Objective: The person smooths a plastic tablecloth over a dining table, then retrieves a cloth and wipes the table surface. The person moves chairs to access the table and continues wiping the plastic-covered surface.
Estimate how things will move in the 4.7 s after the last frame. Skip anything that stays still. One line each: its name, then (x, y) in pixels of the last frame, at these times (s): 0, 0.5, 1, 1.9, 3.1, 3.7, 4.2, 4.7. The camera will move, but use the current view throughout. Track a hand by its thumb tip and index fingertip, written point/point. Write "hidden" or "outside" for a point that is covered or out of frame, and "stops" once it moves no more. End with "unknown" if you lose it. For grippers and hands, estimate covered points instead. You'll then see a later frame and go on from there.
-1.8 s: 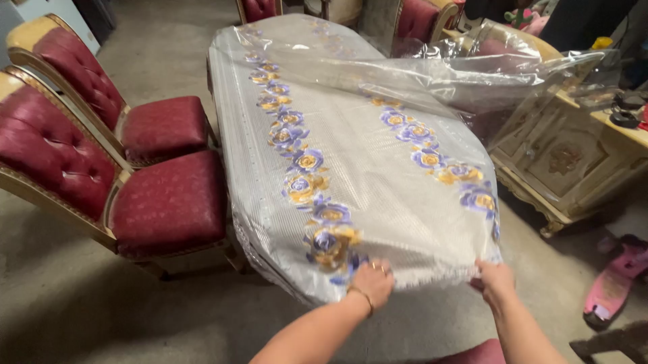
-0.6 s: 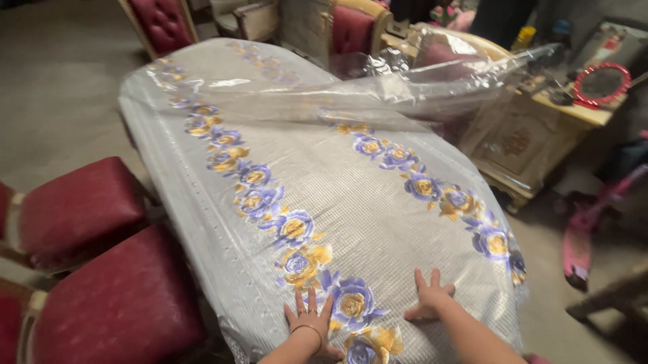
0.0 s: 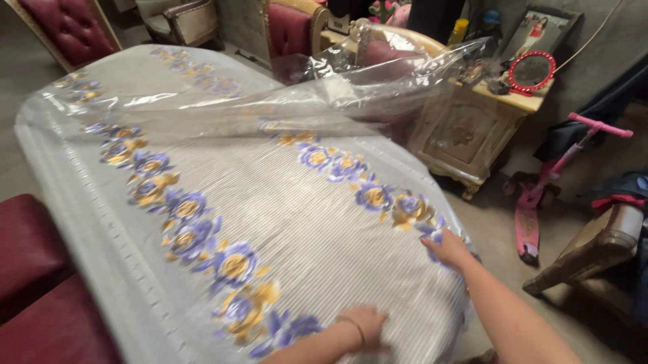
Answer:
clear plastic table cover: (268, 99) (268, 99) (268, 99) (305, 107) (295, 126) (296, 141) (264, 170) (277, 192)
left hand: (386, 350)/(382, 322) (406, 222)/(383, 210) (407, 184)/(383, 175) (399, 64)/(392, 60) (360, 40)/(364, 47) (401, 30)/(397, 35) (452, 151)/(430, 149) outside
right hand: (423, 241)/(439, 235) (426, 167)/(423, 163) (434, 126)/(431, 123) (422, 42)/(417, 47) (418, 62)/(400, 43) (473, 113)/(442, 87) (534, 207)/(511, 165) (520, 188)/(513, 181)

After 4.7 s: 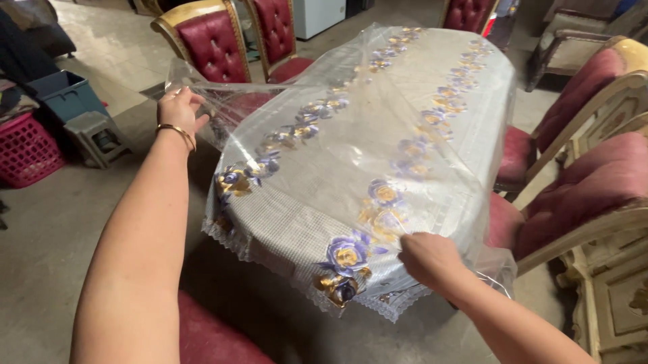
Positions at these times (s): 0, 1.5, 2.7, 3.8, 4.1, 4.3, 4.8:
clear plastic table cover: (370, 136) (372, 150) (380, 126) (351, 91) (349, 93) (346, 91) (323, 79)
left hand: (186, 87)/(194, 89) (256, 263)/(257, 267) (338, 215)/(324, 201) (292, 165)/(288, 154) (285, 163)/(285, 151) (281, 164)/(285, 150) (245, 122)/(252, 115)
right hand: (398, 253)/(408, 250) (357, 261)/(360, 239) (397, 225)/(400, 200) (324, 184)/(336, 169) (325, 184)/(338, 169) (324, 183)/(339, 172) (256, 139)/(275, 131)

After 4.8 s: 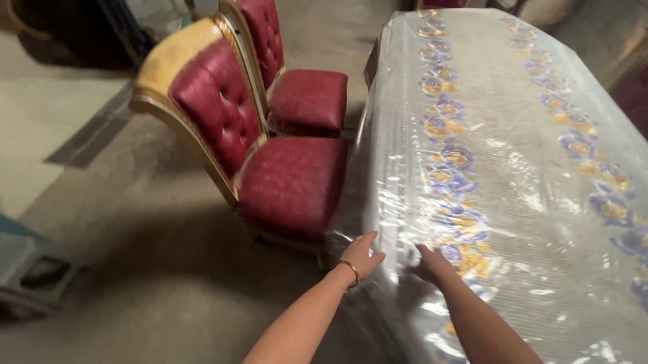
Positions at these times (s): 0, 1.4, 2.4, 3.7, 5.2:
clear plastic table cover: (501, 162) (480, 119) (488, 128) (498, 80) (498, 80)
left hand: (383, 255)/(375, 232) (357, 126)/(371, 146) (366, 93)/(362, 99) (361, 212)/(386, 199) (160, 45)/(170, 34)
right hand: (403, 272)/(415, 244) (374, 150)/(387, 149) (359, 137)/(372, 124) (374, 290)/(426, 281) (190, 64)/(211, 54)

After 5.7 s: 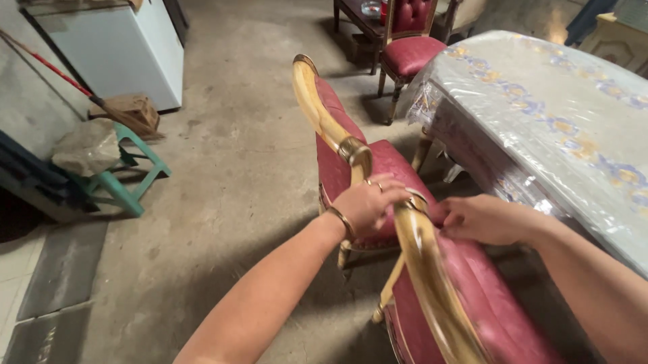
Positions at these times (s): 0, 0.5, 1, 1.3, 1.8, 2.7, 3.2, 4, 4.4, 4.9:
clear plastic table cover: (562, 116) (562, 116) (562, 116) (562, 116) (562, 116) (562, 116) (562, 116) (545, 40) (544, 41) (598, 104)
left hand: (383, 210)/(407, 196) (295, 81)/(303, 73) (304, 50)/(311, 44) (314, 36)/(323, 34) (335, 30)/(344, 30) (422, 46)/(431, 45) (441, 64)/(455, 68) (451, 67)/(464, 70) (442, 68)/(457, 72) (440, 79)/(457, 81)
right hand: (441, 237)/(433, 217) (362, 118)/(364, 107) (333, 74)/(335, 68) (332, 55)/(334, 53) (338, 37)/(344, 38) (433, 89)/(425, 108) (431, 92)/(434, 100) (433, 80)/(431, 84) (426, 86)/(424, 89) (417, 92)/(422, 100)

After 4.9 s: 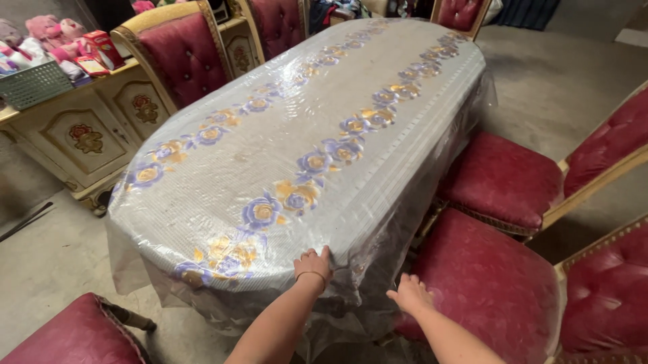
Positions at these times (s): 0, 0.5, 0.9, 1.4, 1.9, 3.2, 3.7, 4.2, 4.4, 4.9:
clear plastic table cover: (304, 126) (304, 126) (304, 126) (304, 126) (304, 126) (326, 126) (313, 139) (317, 137) (318, 139) (296, 148)
left hand: (333, 274)/(325, 247) (323, 282)/(311, 240) (308, 267)/(312, 242) (316, 269)/(301, 240) (183, 256)/(169, 250) (152, 183)/(159, 196) (153, 214)/(162, 201) (149, 210)/(158, 197) (159, 205)/(163, 205) (139, 201)/(146, 198)
right hand: (391, 293)/(401, 278) (364, 264)/(349, 232) (361, 247)/(342, 228) (358, 252)/(343, 228) (329, 225)/(345, 214) (190, 178)/(206, 175) (179, 181)/(194, 180) (180, 181)/(193, 182) (187, 179)/(195, 183) (166, 163)/(180, 166)

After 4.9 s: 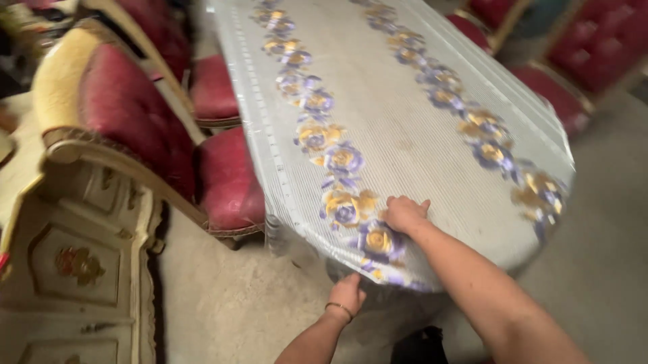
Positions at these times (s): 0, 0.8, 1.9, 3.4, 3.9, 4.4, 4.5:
clear plastic table cover: (385, 116) (373, 117) (372, 116) (374, 135) (381, 131) (387, 120) (387, 120)
floral striped tablecloth: (385, 111) (385, 111) (385, 111) (385, 111) (370, 102) (373, 94) (374, 94)
left hand: (361, 293)/(358, 284) (378, 214)/(370, 205) (397, 342)/(402, 353) (281, 133)/(293, 132) (332, 223)/(359, 211) (400, 259)/(412, 256) (401, 255)/(406, 253)
right hand: (384, 215)/(391, 207) (428, 290)/(477, 273) (479, 169)/(470, 166) (486, 245)/(470, 258) (477, 256)/(479, 260) (520, 243)/(523, 240) (525, 245)/(522, 242)

